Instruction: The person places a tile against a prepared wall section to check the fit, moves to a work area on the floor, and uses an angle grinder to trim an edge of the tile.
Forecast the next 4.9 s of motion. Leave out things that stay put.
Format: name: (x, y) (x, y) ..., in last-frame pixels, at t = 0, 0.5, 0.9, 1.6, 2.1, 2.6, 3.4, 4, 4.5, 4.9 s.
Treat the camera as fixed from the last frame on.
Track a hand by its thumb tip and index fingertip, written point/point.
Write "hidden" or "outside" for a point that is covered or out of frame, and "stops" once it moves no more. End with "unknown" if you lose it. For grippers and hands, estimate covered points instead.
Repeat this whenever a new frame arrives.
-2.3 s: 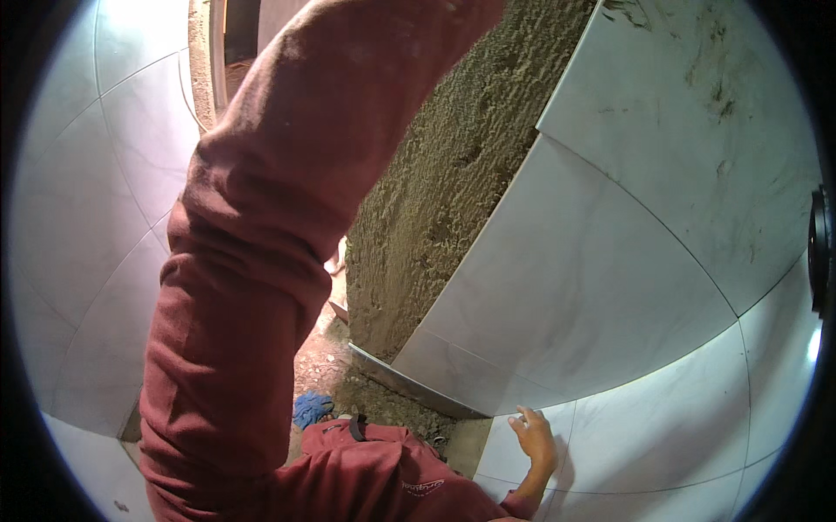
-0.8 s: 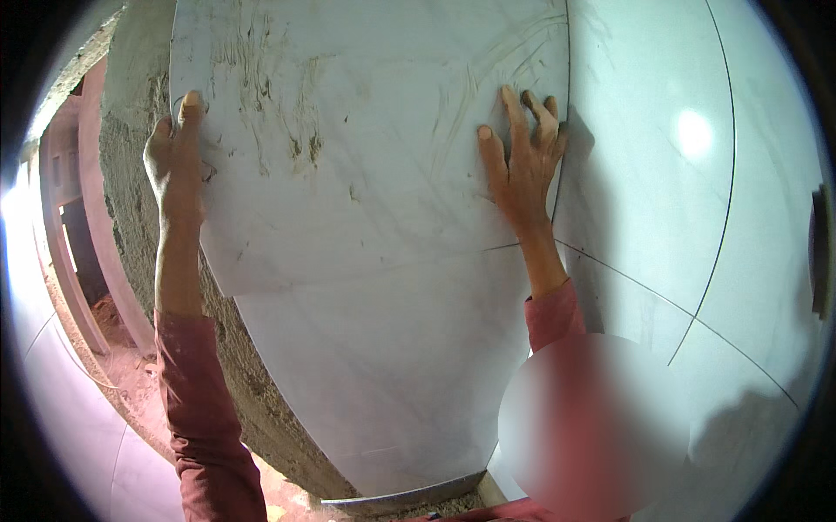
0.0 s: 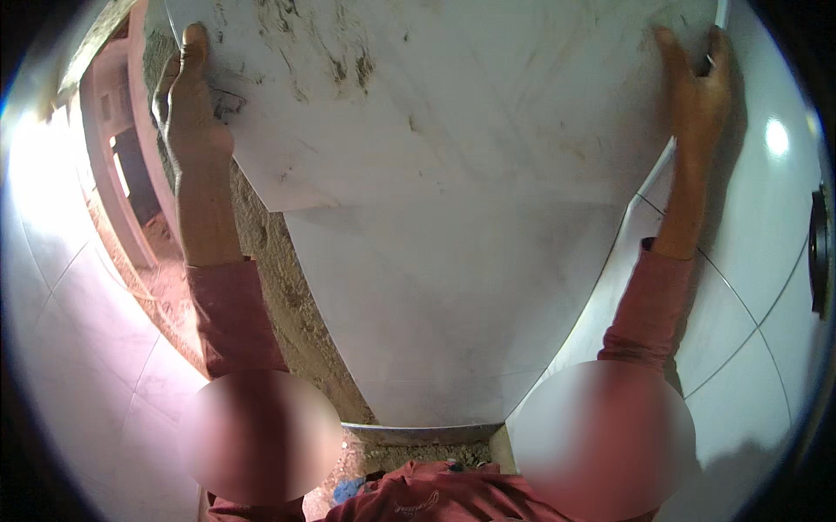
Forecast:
large white marble-look tile: (444, 72) (334, 216) (248, 305) (165, 472) (194, 401) (258, 254) (231, 195) (199, 210) (172, 252) (150, 257)
left hand: (209, 42)/(221, 41) (203, 268)/(223, 265) (178, 418)/(188, 413) (176, 512)/(182, 507) (199, 430)/(217, 434) (228, 315)/(246, 332) (208, 247)/(220, 253) (188, 261)/(194, 269) (168, 286)/(170, 297) (148, 289)/(152, 297)

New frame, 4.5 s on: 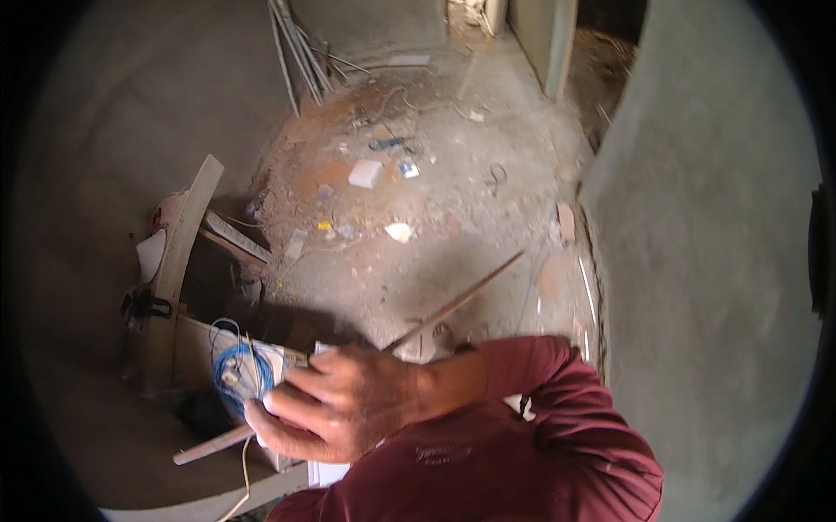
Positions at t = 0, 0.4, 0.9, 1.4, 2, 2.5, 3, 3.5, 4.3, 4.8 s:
large white marble-look tile: (398, 343) (374, 218) (352, 166) (343, 98) (379, 148) (391, 182) (370, 191) (366, 187) stops
left hand: (316, 381)/(332, 362) (314, 293)/(334, 283) (347, 217)/(361, 208) (343, 185)/(356, 184) (355, 187)/(360, 189) (373, 209)/(376, 212) (358, 222)/(359, 223) (349, 224)/(349, 226) (332, 210)/(327, 214) (336, 211)/(330, 212)
right hand: (281, 420)/(256, 396) (249, 208)/(238, 190) (353, 86)/(357, 76) (348, 46)/(357, 45) (392, 109)/(398, 115) (399, 148)/(407, 154) (378, 158)/(382, 163) (370, 157)/(375, 158) (444, 114)/(440, 121) (436, 143)/(434, 138)

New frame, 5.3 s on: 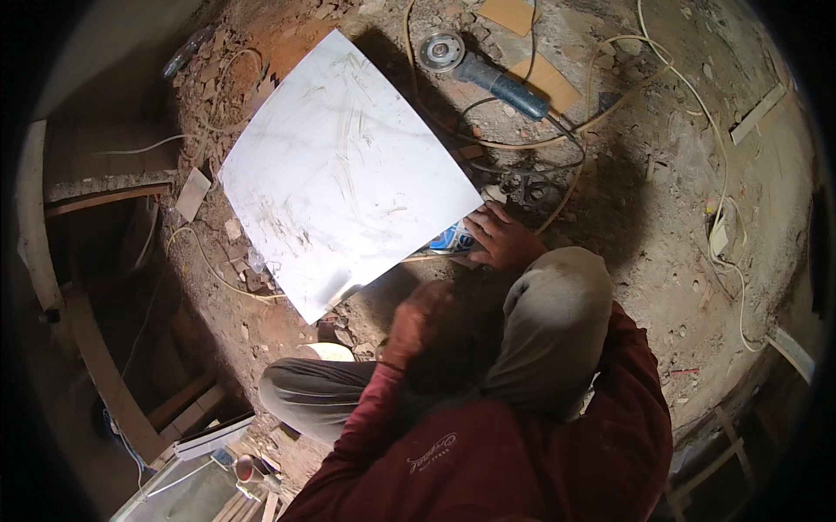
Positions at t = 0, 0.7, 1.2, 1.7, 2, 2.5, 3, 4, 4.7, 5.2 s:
blue angle grinder: (483, 74) (483, 74) (483, 74) (483, 74) (483, 74) (477, 68) (474, 147) (220, 390) (275, 384) (322, 318)
left hand: (443, 302)/(446, 284) (483, 266)/(475, 239) (530, 252)/(521, 233) (474, 269)/(476, 258) (445, 293)/(446, 276) (400, 298)/(391, 277) (463, 222)/(481, 192) (216, 418)/(230, 378) (269, 407)/(308, 370) (322, 333)/(372, 297)
right hand: (475, 259)/(468, 223) (517, 254)/(506, 228) (590, 178)/(592, 161) (641, 183)/(643, 173) (558, 104)/(564, 90) (498, 100)/(507, 68) (496, 183)/(487, 140) (528, 141)/(528, 126) (467, 136)/(478, 118) (622, 98)/(623, 95)

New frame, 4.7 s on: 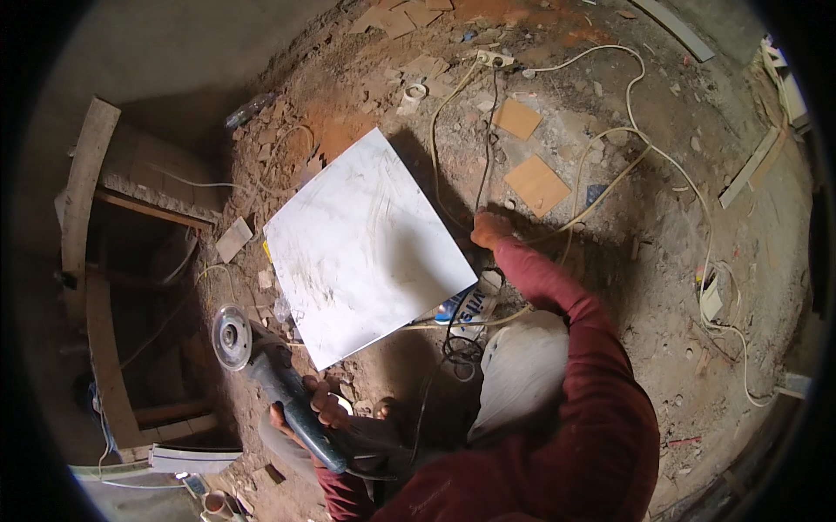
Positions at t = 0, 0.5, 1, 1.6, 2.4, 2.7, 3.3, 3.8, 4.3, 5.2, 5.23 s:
blue angle grinder: (281, 388) (333, 340) (400, 268) (316, 281) (280, 303) (277, 275) (307, 274) (327, 261) (311, 273) (360, 246) (365, 243)
white power strip with cord: (495, 59) (473, 67) (676, 224) (678, 237) (682, 259) stops
left hand: (269, 403)/(311, 381) (330, 354)/(374, 336) (425, 276)/(455, 275) (357, 281)/(356, 274) (388, 311)/(379, 279) (386, 297)/(348, 278) (404, 298)/(391, 276) (416, 292)/(392, 277) (400, 295)/(397, 273) (404, 315)/(410, 290) (402, 312)/(408, 292)
right hand: (474, 229)/(485, 215) (611, 188)/(612, 186) (749, 315)/(750, 314) (575, 237)/(572, 222) (335, 244)/(338, 249) (324, 233)/(328, 232) (350, 219)/(376, 199) (361, 220)/(413, 199) (365, 217)/(369, 225) (380, 290)/(394, 254) (383, 288)/(400, 252)

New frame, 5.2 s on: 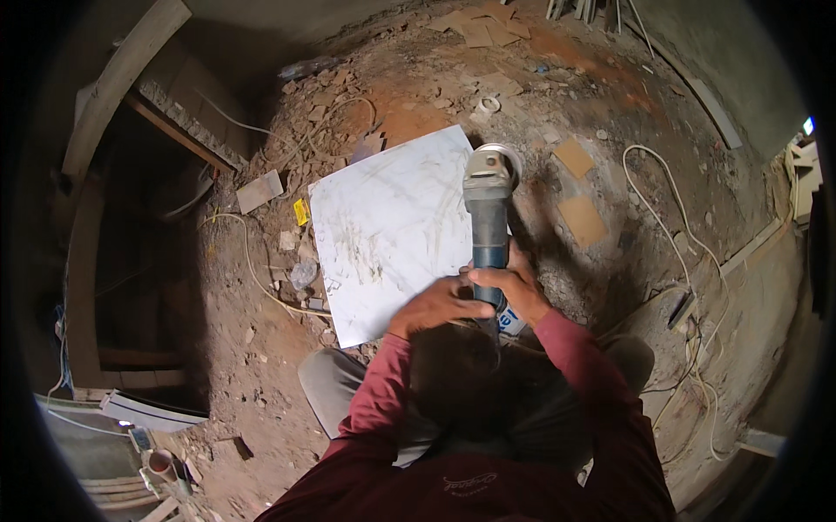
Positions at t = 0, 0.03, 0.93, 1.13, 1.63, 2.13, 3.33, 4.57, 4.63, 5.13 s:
blue angle grinder: (489, 224) (485, 224) (446, 151) (444, 141) stops
left hand: (482, 302)/(481, 281) (475, 300)/(474, 283) (438, 224)/(412, 204) unknown
right hand: (475, 272)/(481, 244) (475, 272)/(485, 243) (447, 183)/(467, 156) (445, 172)/(465, 146) stops

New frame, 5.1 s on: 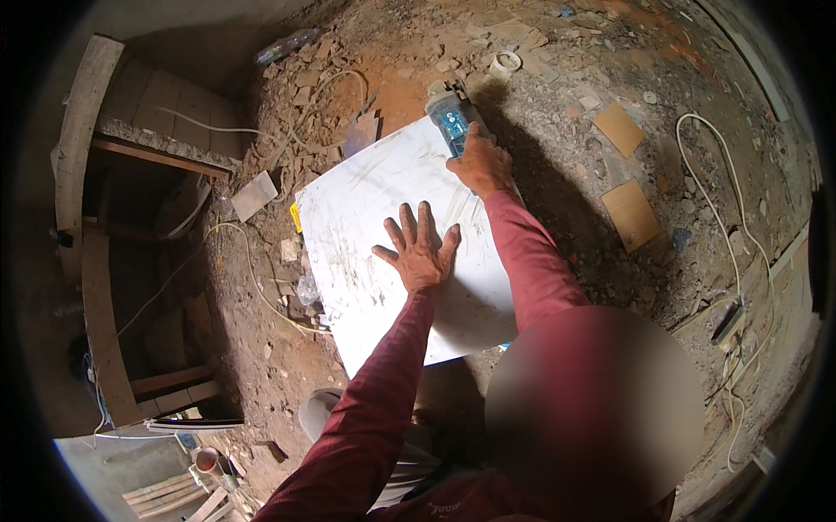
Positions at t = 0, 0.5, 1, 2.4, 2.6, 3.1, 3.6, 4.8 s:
blue angle grinder: (451, 124) (453, 128) (455, 130) (458, 137) stops
right hand: (453, 162)/(479, 127) (457, 167)/(479, 133) (461, 170)/(481, 134) (460, 179)/(486, 139) (462, 180)/(487, 141) (462, 181)/(487, 144) (465, 183)/(489, 145) (459, 179)/(484, 144)

